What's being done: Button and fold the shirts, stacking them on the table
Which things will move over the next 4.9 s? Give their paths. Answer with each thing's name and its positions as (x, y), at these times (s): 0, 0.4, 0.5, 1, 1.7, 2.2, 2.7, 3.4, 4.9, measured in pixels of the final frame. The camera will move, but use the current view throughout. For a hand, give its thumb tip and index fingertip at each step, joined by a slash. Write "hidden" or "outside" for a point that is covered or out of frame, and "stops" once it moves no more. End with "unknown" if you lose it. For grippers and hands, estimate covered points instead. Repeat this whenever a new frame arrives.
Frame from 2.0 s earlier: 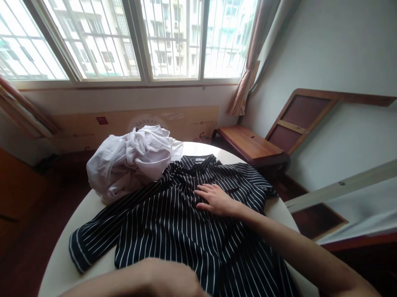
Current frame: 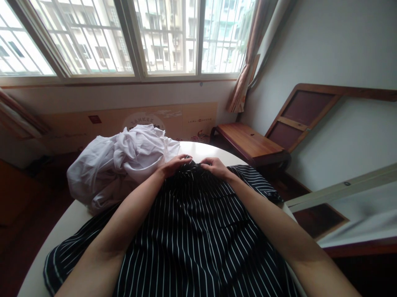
left hand: (193, 161)/(193, 161) (194, 168)/(193, 169) (195, 166)/(192, 170) (192, 167)/(193, 167) (189, 156)/(189, 159) (187, 174)/(189, 178) (194, 168)/(194, 168) (195, 182)/(195, 181) (194, 170)/(190, 163)
right hand: (200, 166)/(199, 166) (199, 168)/(198, 169) (199, 167)/(199, 168) (200, 166)/(200, 167) (200, 165)/(200, 165) (209, 168)/(203, 167) (204, 163)/(202, 163) (197, 174)/(199, 174) (203, 169)/(203, 173)

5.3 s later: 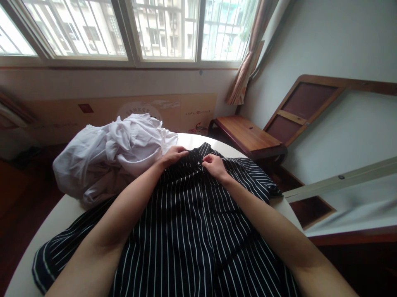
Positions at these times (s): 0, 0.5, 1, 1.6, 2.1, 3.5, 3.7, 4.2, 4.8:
left hand: (189, 153)/(188, 155) (185, 147)/(185, 148) (183, 145)/(183, 146) (186, 165)/(186, 162) (187, 170)/(186, 169) (194, 169)/(197, 169) stops
right hand: (203, 163)/(203, 162) (198, 163)/(195, 159) (194, 169)/(203, 174) (198, 172)/(198, 165) (197, 165)/(196, 166) (198, 171)/(197, 170) stops

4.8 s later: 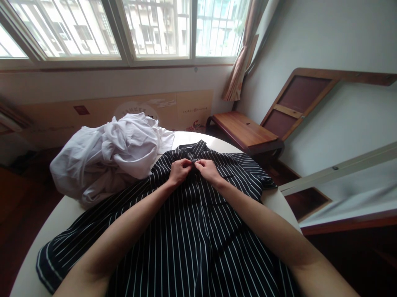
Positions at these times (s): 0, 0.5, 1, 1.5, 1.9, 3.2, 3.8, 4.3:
left hand: (193, 166)/(194, 165) (196, 174)/(196, 172) (187, 166)/(182, 164) (186, 160)/(185, 162) (186, 157)/(186, 159) (183, 162)/(184, 161) (194, 158)/(193, 158) (196, 161)/(195, 159)
right hand: (195, 164)/(193, 166) (203, 161)/(203, 164) (195, 162)/(194, 160) (190, 163)/(191, 164) (195, 158)/(195, 157) (196, 164)/(193, 165) (197, 157)/(196, 156) (198, 157)/(198, 155)

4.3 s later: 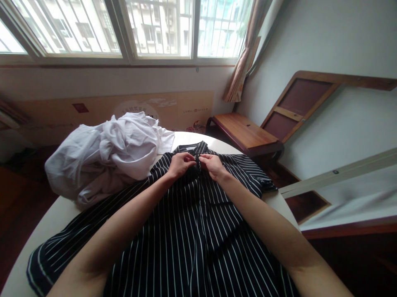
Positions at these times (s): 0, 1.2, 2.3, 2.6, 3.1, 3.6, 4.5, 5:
right hand: (198, 158)/(198, 156) (198, 160)/(196, 157) (195, 163)/(198, 158) (195, 164)/(197, 161) (196, 162)/(194, 163) (196, 162)/(196, 161) (196, 162)/(199, 159) (197, 160)/(199, 156)

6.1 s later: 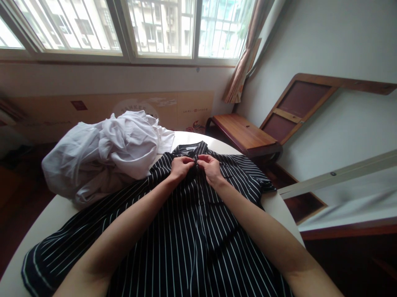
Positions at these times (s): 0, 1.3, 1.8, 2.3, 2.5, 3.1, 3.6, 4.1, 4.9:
black shirt with white pinstripes: (189, 219) (190, 221) (189, 220) (189, 221) (189, 223) (189, 225) (189, 227) stops
left hand: (195, 163)/(195, 161) (193, 160)/(193, 161) (192, 159)/(193, 160) (194, 181)/(192, 176) (189, 186)/(190, 186) (190, 180)/(193, 174) (196, 175)/(196, 177) (193, 171)/(193, 171) (197, 179)/(198, 179)
right hand: (197, 161)/(199, 157) (194, 163)/(196, 159) (195, 160)/(202, 157) (197, 173)/(198, 173) (201, 171)/(201, 174) (201, 179)/(195, 177) (202, 179)/(198, 177) stops

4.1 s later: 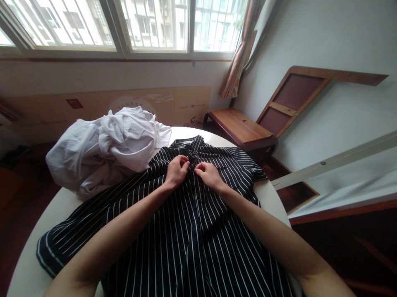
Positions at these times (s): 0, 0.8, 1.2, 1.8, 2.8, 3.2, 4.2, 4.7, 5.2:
left hand: (189, 162)/(189, 163) (194, 170)/(195, 170) (195, 177)/(198, 172) (189, 195)/(189, 198) (194, 169)/(193, 170) (193, 167)/(194, 169) (195, 167)/(195, 173) (192, 166)/(194, 168) (192, 166)/(193, 166)
right hand: (195, 170)/(195, 171) (197, 168)/(195, 170) (197, 165)/(197, 170) (208, 165)/(210, 170) (200, 165)/(201, 168) (197, 166)/(198, 169) stops

